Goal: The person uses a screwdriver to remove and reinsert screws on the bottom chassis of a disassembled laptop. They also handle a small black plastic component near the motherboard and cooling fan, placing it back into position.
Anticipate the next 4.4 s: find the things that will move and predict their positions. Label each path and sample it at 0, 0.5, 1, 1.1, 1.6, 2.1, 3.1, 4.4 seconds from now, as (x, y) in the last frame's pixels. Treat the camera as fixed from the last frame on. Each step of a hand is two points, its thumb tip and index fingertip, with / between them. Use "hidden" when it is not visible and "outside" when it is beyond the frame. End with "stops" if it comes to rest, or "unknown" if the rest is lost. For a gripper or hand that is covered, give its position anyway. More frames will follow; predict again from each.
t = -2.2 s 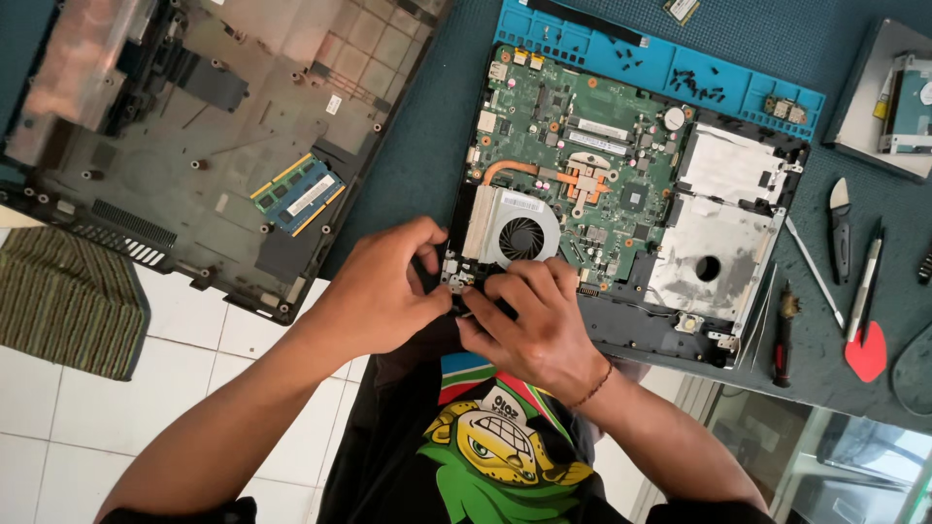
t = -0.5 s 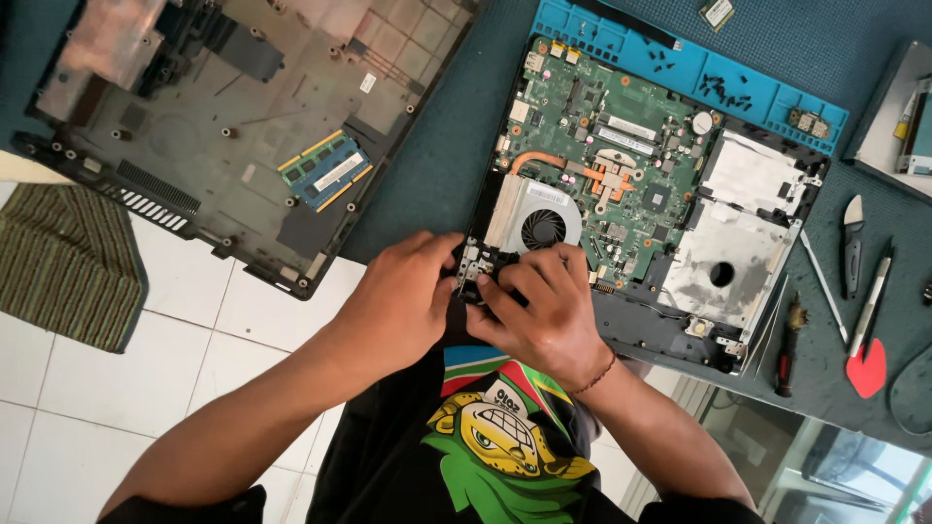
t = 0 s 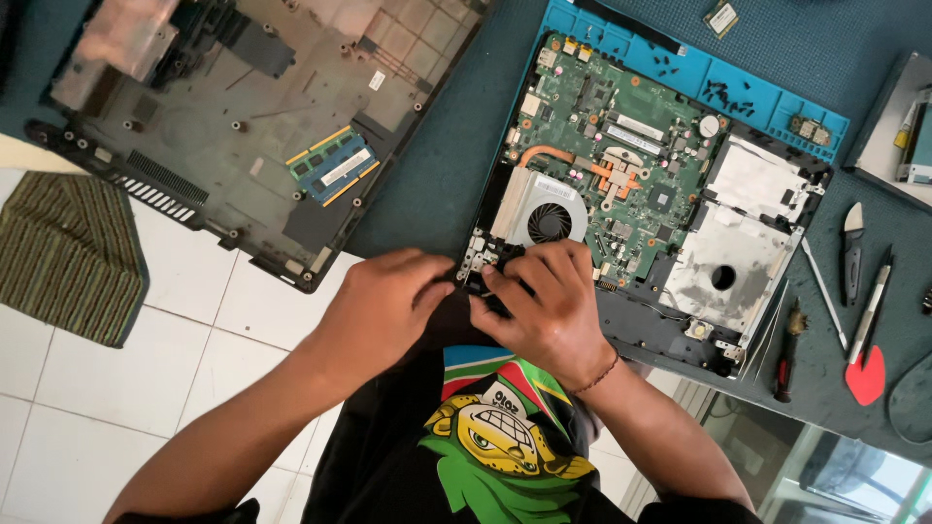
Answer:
left hand: (446, 279)/(456, 266) (453, 282)/(459, 272) (468, 288)/(461, 271) (472, 288)/(464, 273) (473, 301)/(457, 278) (456, 284)/(463, 260) (455, 284)/(462, 256) (465, 289)/(466, 258)
right hand: (480, 281)/(488, 281) (475, 288)/(487, 276) (520, 256)/(535, 220) (541, 229)/(563, 179) (569, 103)/(604, 44) (575, 94)/(599, 44) (593, 55)/(591, 64) (591, 59)/(595, 64)

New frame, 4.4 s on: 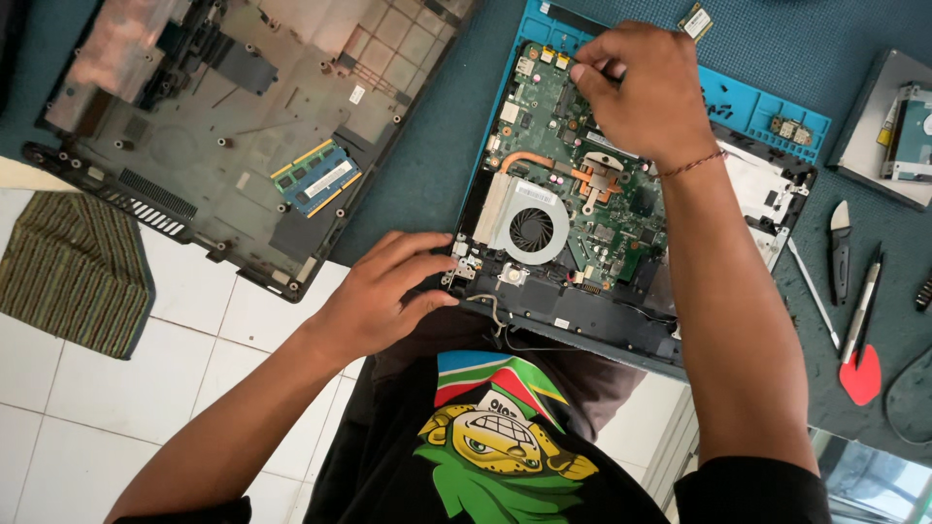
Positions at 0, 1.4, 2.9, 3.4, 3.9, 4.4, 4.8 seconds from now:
left hand: (453, 296)/(454, 265) (443, 286)/(450, 266) (464, 270)/(459, 222) (465, 269)/(452, 232) stops
right hand: (574, 69)/(578, 74) (574, 66)/(577, 69) (491, 298)/(476, 286) (481, 291)/(472, 279) (478, 311)/(482, 287) (480, 316)/(483, 288) (477, 316)/(477, 284)

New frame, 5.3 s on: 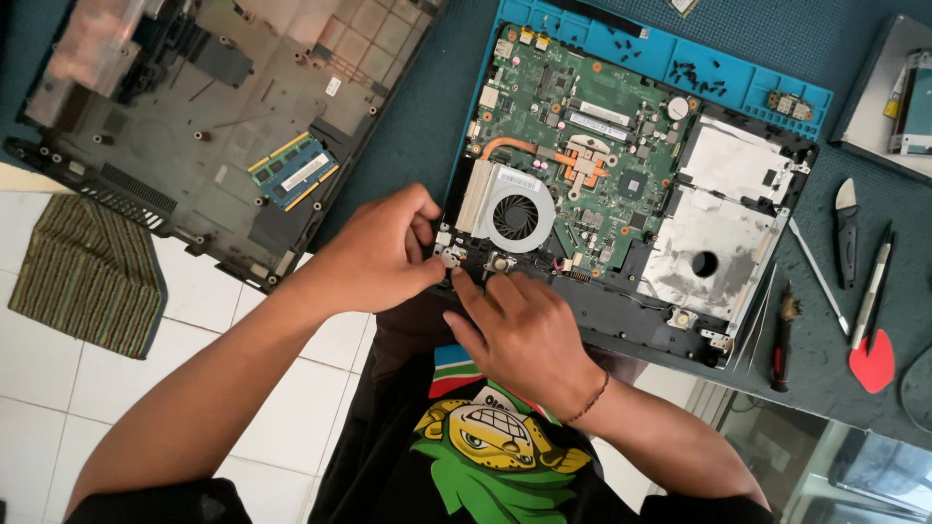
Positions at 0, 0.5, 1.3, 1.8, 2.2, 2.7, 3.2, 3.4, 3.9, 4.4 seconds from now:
left hand: (445, 266)/(434, 222) (442, 254)/(435, 219) (440, 254)/(433, 225) (435, 254)/(434, 230) (396, 220)/(410, 222) (542, 258)/(539, 253) (671, 347)/(654, 351) (680, 350)/(657, 350) (701, 355)/(680, 354) (726, 358)/(699, 357)
right hand: (446, 314)/(453, 279) (449, 316)/(453, 276) (445, 315)/(453, 272) (454, 324)/(461, 293) (555, 300)/(552, 296) (751, 311)/(754, 354) (768, 332)/(776, 330) (737, 347)/(752, 330) (748, 348)/(739, 334) (736, 363)/(733, 347)

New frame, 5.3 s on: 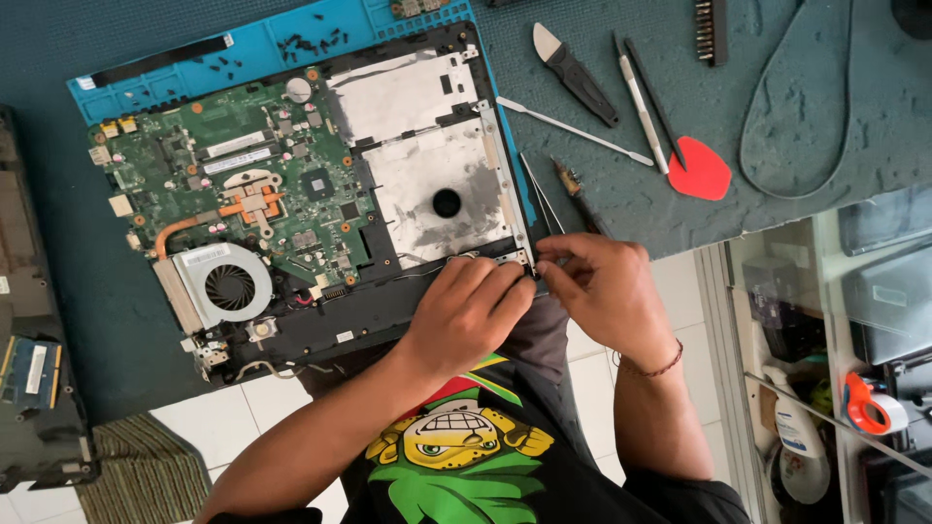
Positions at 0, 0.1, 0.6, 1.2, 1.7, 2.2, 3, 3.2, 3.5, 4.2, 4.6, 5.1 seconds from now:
left hand: (529, 286)/(528, 285) (525, 284)/(521, 283) (355, 353)/(356, 348) (237, 372)/(246, 379) (214, 380)/(235, 380) (263, 374)/(261, 362) (241, 383)/(244, 397) (225, 383)/(233, 398) (233, 382)/(238, 391) (369, 325)/(389, 304) (569, 264)/(569, 211) (578, 273)/(580, 220)
right hand: (548, 264)/(540, 245) (553, 266)/(542, 247) (522, 258)/(531, 241) (439, 307)/(450, 316) (437, 307)/(449, 317) (402, 341)/(406, 334) (282, 384)/(278, 368) (292, 369)/(295, 359) (292, 358)/(298, 353) (431, 302)/(438, 288) (596, 206)/(617, 200) (588, 194)/(602, 183)

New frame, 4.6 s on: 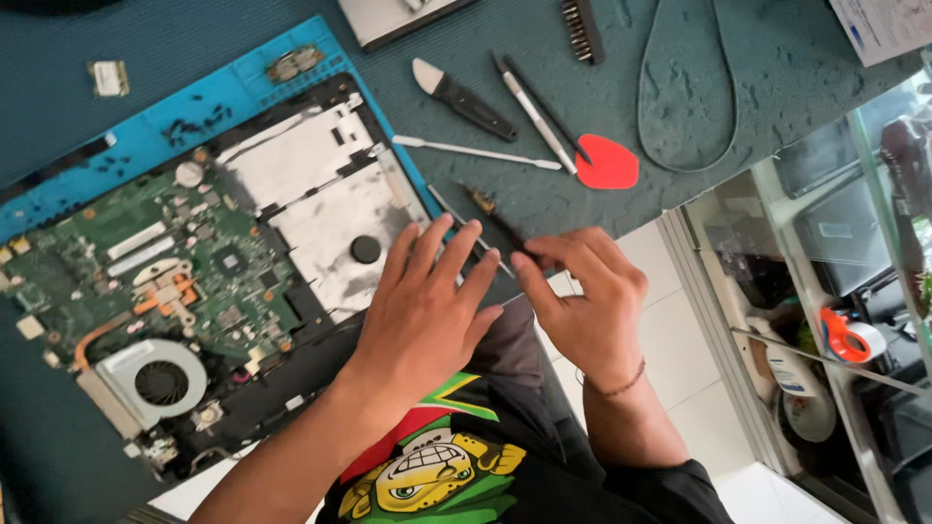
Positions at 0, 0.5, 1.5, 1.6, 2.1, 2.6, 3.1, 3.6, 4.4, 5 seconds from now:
black and red screwdriver: (505, 229) (521, 236) (352, 256) (352, 257) (363, 235) (369, 333) (378, 371) (345, 408) (326, 421) (214, 374)
tiny black screw: hidden hidden hidden hidden hidden (217, 375) (249, 427) (227, 486) (244, 474) (126, 472)
left hand: (498, 306)/(491, 256) (512, 310)/(508, 260) (207, 137)/(218, 127) (210, 140)/(221, 134) (118, 183)/(166, 190) (189, 391)/(199, 372) (229, 441)/(240, 422) (222, 496)/(216, 485) (248, 487)/(233, 484) (209, 456)/(135, 431)
right hand: (512, 251)/(529, 245) (514, 234)/(527, 222) (301, 278)/(300, 256) (296, 274)/(303, 256) (301, 247)/(322, 229) (315, 359)/(322, 337) (335, 401)/(330, 379) (303, 445)/(297, 418) (289, 443)/(290, 419) (175, 415)/(147, 359)

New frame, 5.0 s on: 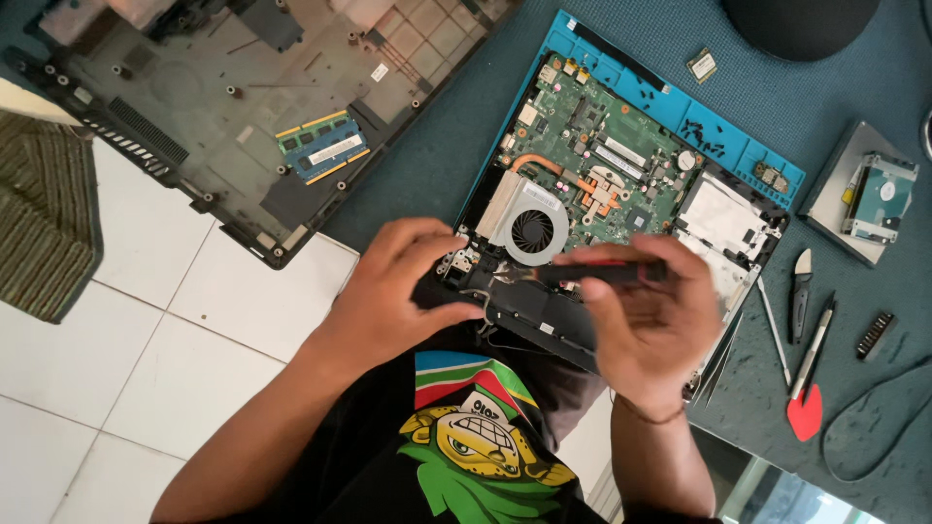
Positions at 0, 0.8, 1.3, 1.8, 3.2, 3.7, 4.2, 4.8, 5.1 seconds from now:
black and red screwdriver: (582, 272) (523, 267) (507, 270) (482, 278) (482, 278) (491, 287) (485, 274) stops
left hand: (481, 310)/(463, 240) (484, 299)/(473, 223) (484, 301)/(473, 224) (483, 300)/(473, 224) (465, 299)/(471, 225) (429, 265)/(470, 225) (435, 266)/(472, 224) (437, 270)/(448, 256) (436, 276)/(455, 269)
right hand: (586, 283)/(640, 240) (521, 275)/(542, 218) (507, 276)/(517, 226) (483, 292)/(459, 267) (464, 285)/(530, 298) (488, 293)/(506, 286) (505, 299)/(496, 265) (501, 300)/(498, 267) (487, 294)/(503, 286)

